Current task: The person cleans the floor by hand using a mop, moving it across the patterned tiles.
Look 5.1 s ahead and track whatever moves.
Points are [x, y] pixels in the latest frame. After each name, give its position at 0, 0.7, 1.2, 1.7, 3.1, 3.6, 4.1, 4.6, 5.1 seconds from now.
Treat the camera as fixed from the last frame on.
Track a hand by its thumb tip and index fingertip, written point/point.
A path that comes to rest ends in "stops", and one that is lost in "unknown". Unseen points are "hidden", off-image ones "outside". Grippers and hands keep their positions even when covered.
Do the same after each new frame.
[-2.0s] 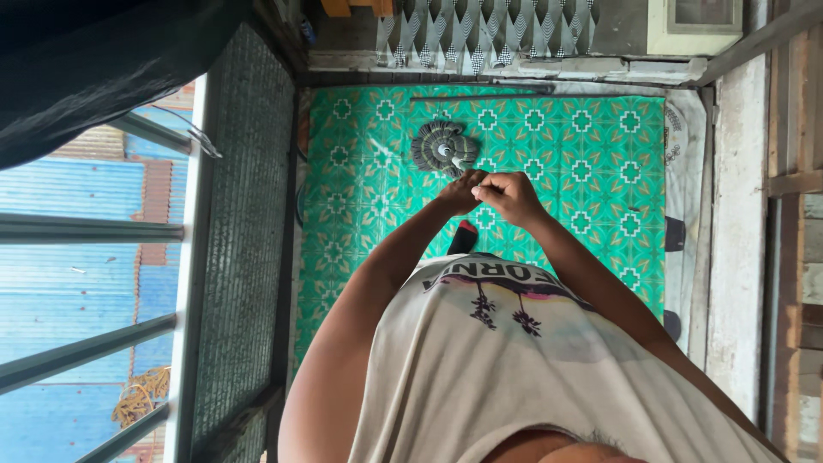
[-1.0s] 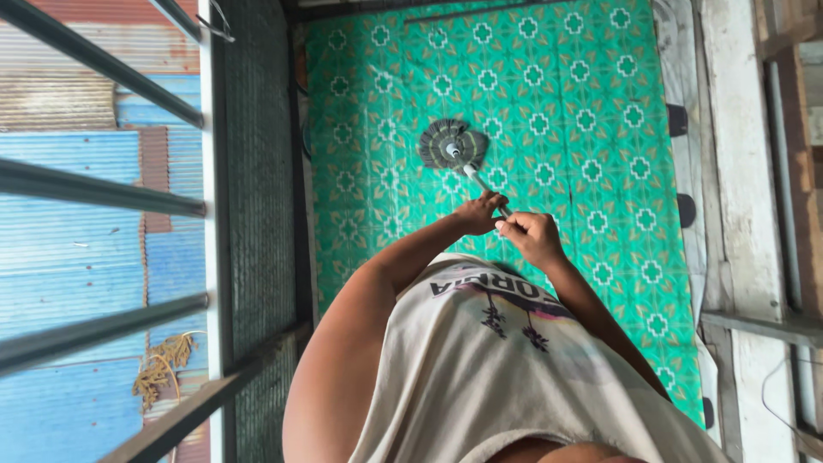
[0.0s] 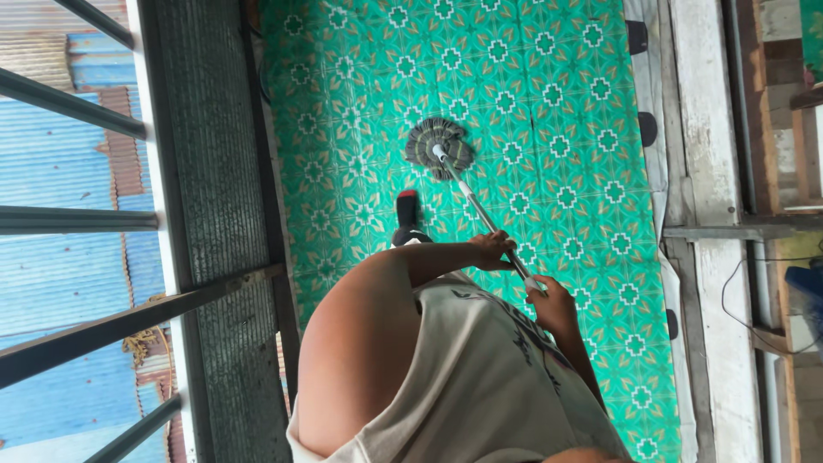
spin mop with round grey head and metal handle: [464, 188] [449, 92] [438, 13] outside [462, 88] [480, 142] [480, 127] [465, 63] [468, 34]
left hand: [516, 273]/[516, 249] [466, 161]/[464, 148] [436, 106]/[437, 103] [443, 29]/[445, 30] [442, 118]/[442, 117] [497, 179]/[499, 178] [489, 173]/[490, 171] [438, 134]/[440, 132] [412, 102]/[414, 101]
right hand: [526, 288]/[534, 278] [506, 168]/[510, 154] [493, 90]/[496, 74] [506, 11]/outside [526, 171]/[524, 149] [533, 251]/[541, 228] [528, 230]/[532, 214] [515, 138]/[515, 123] [522, 100]/[522, 84]

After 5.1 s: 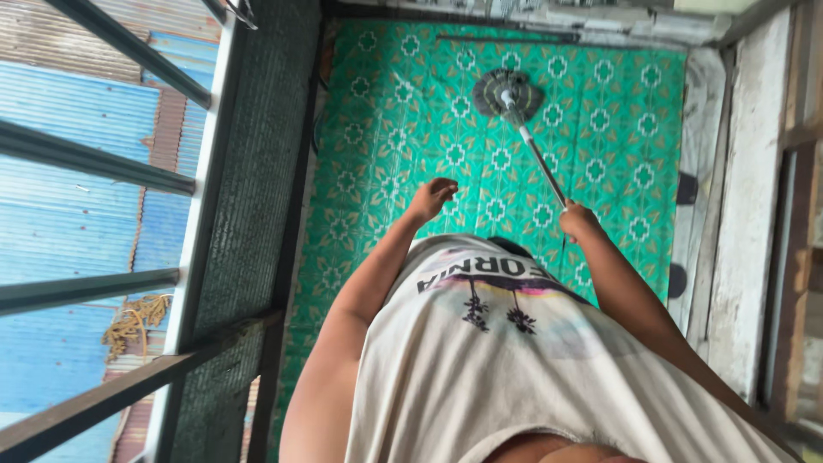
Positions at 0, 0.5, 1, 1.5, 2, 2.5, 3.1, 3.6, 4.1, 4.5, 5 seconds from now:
spin mop with round grey head and metal handle: [525, 132] [522, 172] [531, 233] [544, 316] [546, 423] outside outside outside [547, 417] [550, 297] [556, 196]
left hand: [454, 187]/[455, 183] [459, 228]/[463, 224] [466, 290]/[470, 285] [477, 389]/[481, 382] outside outside outside outside outside [570, 384]/[576, 355] [586, 255]/[591, 232]
right hand: [563, 211]/[567, 193] [559, 255]/[564, 235] [565, 318]/[571, 297] [568, 423]/[578, 399] outside outside outside outside outside [564, 408]/[577, 378] [591, 257]/[596, 245]

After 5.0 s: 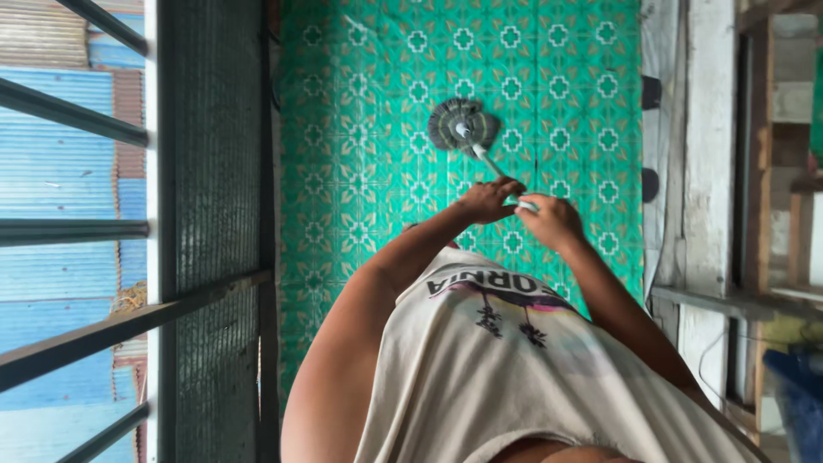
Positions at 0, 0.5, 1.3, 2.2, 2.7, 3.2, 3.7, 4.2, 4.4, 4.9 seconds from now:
spin mop with round grey head and metal handle: [480, 152] [474, 91] outside outside outside outside outside [432, 3] [468, 20] [463, 20]
left hand: [519, 209]/[522, 185] [514, 131]/[513, 120] outside outside outside outside outside [489, 74]/[488, 70] [513, 110]/[511, 101] [498, 113]/[498, 101]
right hand: [519, 209]/[524, 196] [539, 106]/[537, 102] outside outside outside outside outside [525, 35]/[517, 37] [541, 87]/[536, 86] [515, 107]/[522, 102]

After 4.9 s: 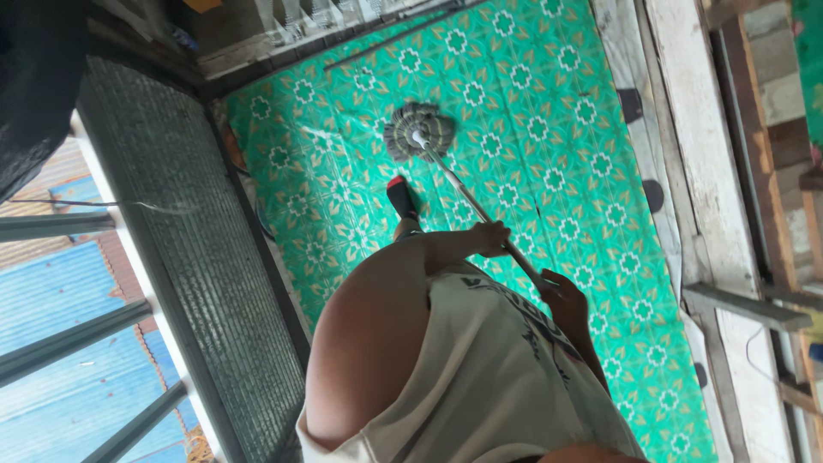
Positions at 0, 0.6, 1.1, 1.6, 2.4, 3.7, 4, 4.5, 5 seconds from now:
spin mop with round grey head and metal handle: [453, 179] [402, 123] [448, 166] [472, 192] [427, 150] [458, 128] [470, 144] [483, 223] [490, 271]
left hand: [515, 255]/[509, 235] [451, 163]/[443, 134] [531, 238]/[526, 216] [544, 275]/[545, 254] [499, 222]/[493, 191] [477, 202]/[467, 179] [466, 211]/[459, 199] [491, 294]/[487, 282] [498, 359]/[494, 345]
right hand: [541, 283]/[544, 269] [444, 171]/[440, 154] [550, 260]/[552, 235] [566, 296]/[568, 281] [509, 233]/[506, 221] [530, 192]/[525, 175] [539, 206]/[534, 187] [560, 290]/[555, 267] [564, 339]/[559, 313]

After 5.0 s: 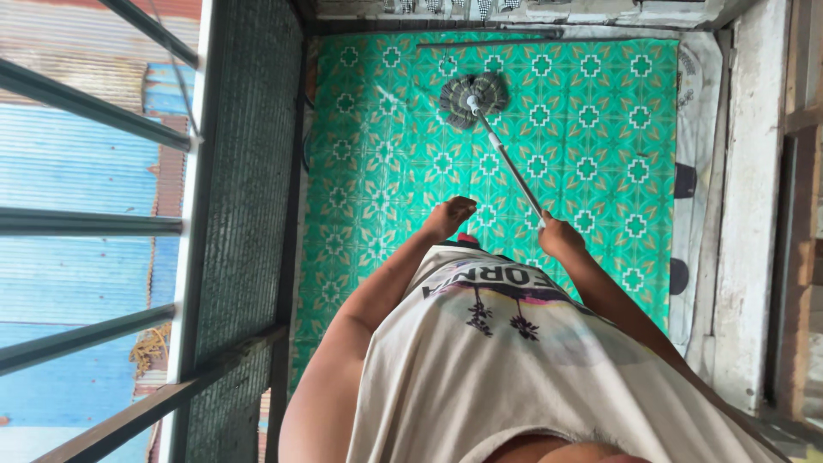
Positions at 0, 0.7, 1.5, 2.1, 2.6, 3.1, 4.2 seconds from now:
spin mop with round grey head and metal handle: [495, 141] [498, 205] [538, 346] [571, 391] [548, 307] [538, 222] [539, 122]
left hand: [473, 210]/[473, 205] [446, 284]/[451, 280] [533, 411]/[536, 403] outside [529, 372]/[533, 367] [484, 301]/[490, 299] [480, 214]/[485, 215]
right hand: [541, 229]/[545, 209] [533, 306]/[541, 282] outside/[587, 456] outside [582, 424]/[588, 405] [571, 319]/[578, 305] [577, 206]/[581, 190]

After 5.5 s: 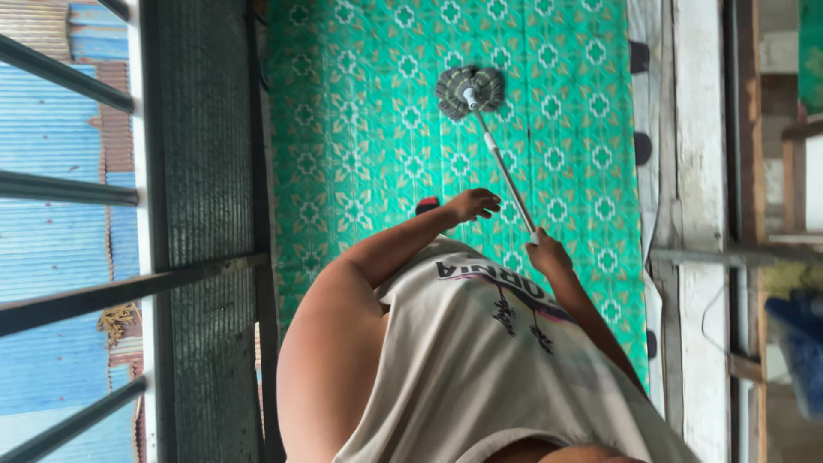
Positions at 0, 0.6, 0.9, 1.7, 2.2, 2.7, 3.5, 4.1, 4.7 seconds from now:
spin mop with round grey head and metal handle: [490, 141] [516, 225] [514, 198] [488, 74] [483, 9] outside outside [460, 88] [446, 141]
left hand: [495, 197]/[499, 198] [564, 301]/[561, 301] [538, 263]/[540, 262] [455, 140]/[463, 141] [423, 96]/[430, 97] [433, 59]/[441, 65] [462, 71]/[467, 72] [487, 174]/[490, 168] [478, 244]/[497, 231]
right hand: [526, 242]/[539, 223] [560, 353]/[570, 331] [553, 316]/[559, 295] [525, 170]/[532, 151] [525, 106]/[532, 87] [522, 67]/[529, 44] [506, 102]/[516, 81] [491, 200]/[502, 180] [487, 260]/[500, 244]

